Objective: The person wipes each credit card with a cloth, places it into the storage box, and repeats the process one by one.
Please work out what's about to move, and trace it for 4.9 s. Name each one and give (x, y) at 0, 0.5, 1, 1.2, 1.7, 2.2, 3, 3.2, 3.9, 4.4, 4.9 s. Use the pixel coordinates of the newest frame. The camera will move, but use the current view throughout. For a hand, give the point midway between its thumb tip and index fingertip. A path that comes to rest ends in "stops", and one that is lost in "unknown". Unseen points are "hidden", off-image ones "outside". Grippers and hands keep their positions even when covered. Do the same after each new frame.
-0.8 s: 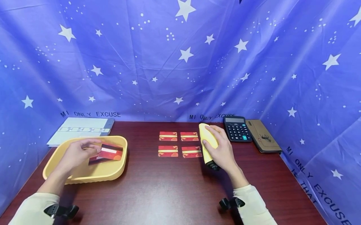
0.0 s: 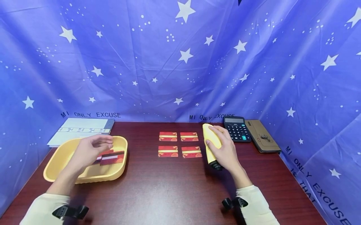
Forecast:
folded yellow cloth: (212, 146) (213, 144) (214, 143) (214, 144) (214, 144) (213, 144) (212, 144) (211, 144) (206, 143) (196, 144) (187, 147)
red credit card: (168, 151) (168, 151) (168, 151) (168, 151) (168, 151) (168, 151) (168, 152) (168, 151) (168, 136) stops
left hand: (115, 143) (155, 144) (167, 151) (167, 151) (166, 152) (165, 152) (165, 151) (165, 150) (163, 136) stops
right hand: (210, 135) (211, 133) (213, 133) (213, 133) (213, 133) (212, 134) (212, 134) (210, 133) (205, 132) (194, 133) (184, 136)

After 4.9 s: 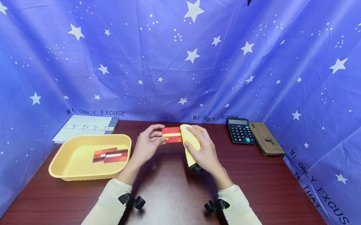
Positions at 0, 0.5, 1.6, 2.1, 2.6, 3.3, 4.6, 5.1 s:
folded yellow cloth: (192, 148) (186, 148) (188, 146) (200, 143) (203, 145) (203, 146) (201, 144) (196, 143)
right hand: (188, 137) (182, 137) (185, 135) (198, 132) (201, 133) (201, 135) (199, 133) (193, 132)

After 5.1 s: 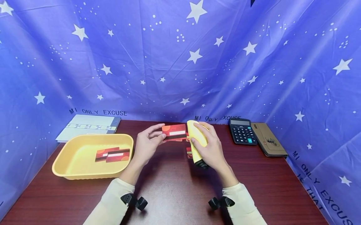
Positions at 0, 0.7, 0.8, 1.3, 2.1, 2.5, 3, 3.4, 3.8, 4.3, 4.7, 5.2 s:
folded yellow cloth: (198, 144) (191, 146) (191, 146) (185, 148) (182, 149) (187, 148) (198, 147) (204, 147) (208, 146) (211, 146) stops
red credit card: (174, 132) (174, 133) (174, 133) (171, 133) (169, 133) (173, 134) (178, 136) (157, 132) (132, 134) (115, 150) (113, 156) (114, 156)
left hand: (167, 130) (170, 131) (170, 132) (172, 132) (172, 133) (172, 133) (171, 134) (148, 131) (122, 131) (105, 146) (105, 150) (107, 152)
right hand: (195, 132) (188, 135) (187, 135) (181, 138) (177, 140) (183, 138) (195, 135) (201, 136) (205, 135) (209, 135) stops

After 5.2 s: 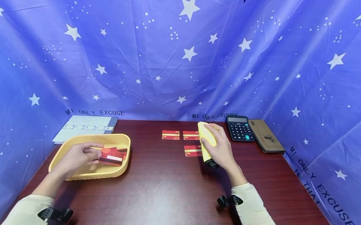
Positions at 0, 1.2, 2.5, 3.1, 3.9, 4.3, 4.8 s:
folded yellow cloth: (208, 144) (213, 144) (225, 143) (225, 143) (224, 143) (223, 142) (213, 142)
red credit card: (194, 151) (194, 151) (194, 151) (194, 151) (192, 150) (187, 145) (175, 132)
left hand: (103, 152) (124, 146) (190, 152) (191, 153) (190, 150) (183, 145) (174, 133)
right hand: (206, 132) (212, 132) (224, 131) (224, 132) (223, 131) (222, 131) (211, 131)

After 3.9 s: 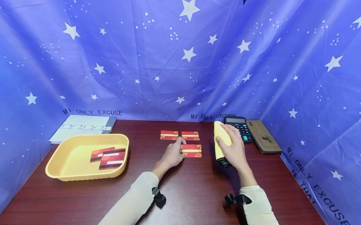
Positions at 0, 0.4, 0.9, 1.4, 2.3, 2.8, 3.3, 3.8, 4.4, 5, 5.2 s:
folded yellow cloth: (223, 143) (222, 142) (212, 143) (206, 143) (193, 142) (188, 144) (180, 146) (184, 145) (191, 142) (196, 140) (197, 140)
red credit card: (192, 151) (186, 146) (179, 133) (176, 132) (174, 130) (173, 131) (168, 131) (170, 132) (174, 130) (172, 127) (173, 127)
left hand: (188, 151) (182, 145) (173, 134) (169, 131) (168, 129) (171, 129) (171, 130) (172, 130) (169, 128) (165, 126) (167, 129)
right hand: (222, 132) (221, 131) (210, 132) (203, 132) (190, 132) (184, 134) (176, 137) (180, 134) (188, 131) (194, 129) (194, 129)

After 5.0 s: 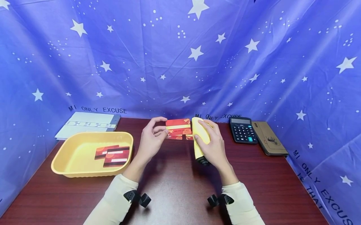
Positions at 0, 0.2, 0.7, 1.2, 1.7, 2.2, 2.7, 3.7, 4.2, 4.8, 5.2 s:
folded yellow cloth: (201, 140) (202, 140) (204, 140) (205, 140) (204, 140) (204, 139) (202, 139) (193, 142) (187, 144) (184, 145) (188, 143)
red credit card: (178, 127) (179, 127) (179, 126) (180, 126) (180, 130) (179, 129) (179, 128) (177, 129) stops
right hand: (199, 129) (200, 129) (202, 129) (202, 129) (202, 129) (203, 129) (200, 127) (190, 131) (184, 132) (180, 134) (185, 132)

